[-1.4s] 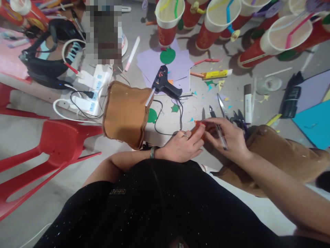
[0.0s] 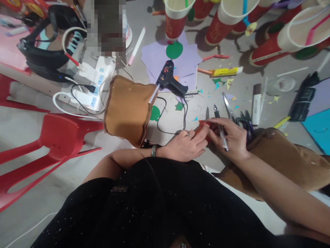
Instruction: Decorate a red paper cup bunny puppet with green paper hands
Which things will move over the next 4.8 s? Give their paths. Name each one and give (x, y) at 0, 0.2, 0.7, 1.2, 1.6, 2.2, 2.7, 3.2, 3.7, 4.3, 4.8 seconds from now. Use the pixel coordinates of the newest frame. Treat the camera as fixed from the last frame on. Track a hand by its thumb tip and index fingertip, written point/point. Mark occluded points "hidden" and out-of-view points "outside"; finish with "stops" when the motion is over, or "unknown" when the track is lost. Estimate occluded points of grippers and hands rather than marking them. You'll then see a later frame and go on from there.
black and clear pen: (221, 128) (221, 128) (238, 107) (210, 106) (211, 106) (229, 102) (241, 120) (241, 134) (224, 144) (215, 147) (218, 146)
left hand: (202, 146)/(199, 138) (203, 146)/(199, 138) (200, 147)/(199, 138) (201, 147)/(201, 139) (201, 148)/(200, 139) (201, 147)/(200, 138) (200, 145)/(198, 138) (193, 139)/(201, 134) (190, 137)/(207, 125) (188, 136)/(205, 123) (188, 135)/(205, 123)
right hand: (205, 127)/(205, 121) (206, 127)/(204, 120) (221, 108)/(218, 112) (196, 116)/(205, 120) (198, 115)/(207, 120) (209, 110)/(214, 114) (216, 118)/(219, 122) (220, 127)/(219, 129) (212, 136)/(209, 136) (205, 139)/(202, 139) (210, 139)/(207, 142)

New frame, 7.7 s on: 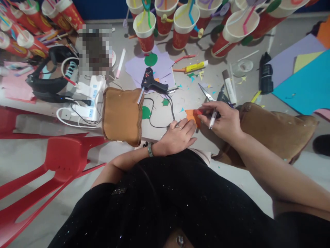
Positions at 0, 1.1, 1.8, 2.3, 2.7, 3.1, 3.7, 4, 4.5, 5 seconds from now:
black and clear pen: (214, 115) (212, 113) (223, 108) (238, 111) (233, 87) (200, 90) (196, 93) (201, 91) (211, 91) (223, 98)
left hand: (194, 137)/(195, 124) (193, 136)/(195, 124) (194, 131)/(191, 125) (195, 132)/(189, 127) (197, 133)/(194, 124) (198, 133)/(194, 127) (198, 133)/(194, 127) (201, 133)/(195, 126) (200, 135)/(195, 126) (197, 133)/(195, 125)
right hand: (197, 115)/(199, 107) (195, 114)/(197, 107) (207, 112)/(208, 99) (222, 109)/(218, 103) (205, 98)/(205, 96) (192, 101)/(195, 104) (190, 106)/(193, 108) (192, 104)/(195, 106) (198, 101)/(201, 103) (203, 104)/(208, 108)

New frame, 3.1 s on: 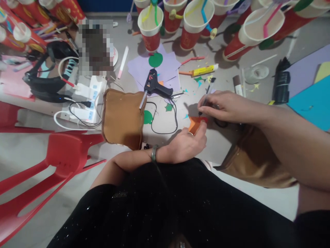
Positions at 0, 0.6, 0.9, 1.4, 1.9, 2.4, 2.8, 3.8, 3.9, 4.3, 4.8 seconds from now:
black and clear pen: (207, 96) (202, 99) (208, 98) (219, 99) (233, 109) (236, 120) (227, 134) (223, 139) (224, 138) (225, 137) (218, 141)
left hand: (201, 142)/(198, 135) (202, 141)/(197, 135) (204, 142)/(198, 133) (203, 144)/(198, 133) (200, 142)/(198, 133) (196, 138)/(197, 132) (192, 138)/(199, 130) (188, 137)/(194, 132) stops
right hand: (197, 109)/(200, 111) (194, 112)/(198, 115) (197, 111)/(200, 113) (204, 109)/(207, 111) (209, 113)/(214, 117) (214, 118)/(215, 121) (210, 127)/(210, 129) (209, 132)/(207, 133) (210, 131)/(209, 133) (210, 129)/(210, 130) (205, 134)/(203, 134)

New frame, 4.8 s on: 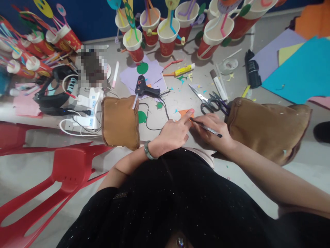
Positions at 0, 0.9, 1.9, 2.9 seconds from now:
black and clear pen: (206, 127) (210, 120) (251, 105) (255, 77)
small red round piece: (191, 112) (194, 112) (229, 100) (241, 78)
left hand: (182, 131)/(190, 124) (181, 130)/(187, 128) (182, 134)/(182, 131) (182, 136)/(181, 136)
right hand: (194, 124)/(192, 124) (199, 112)/(194, 107) (224, 105)/(231, 89) (234, 88)/(237, 74)

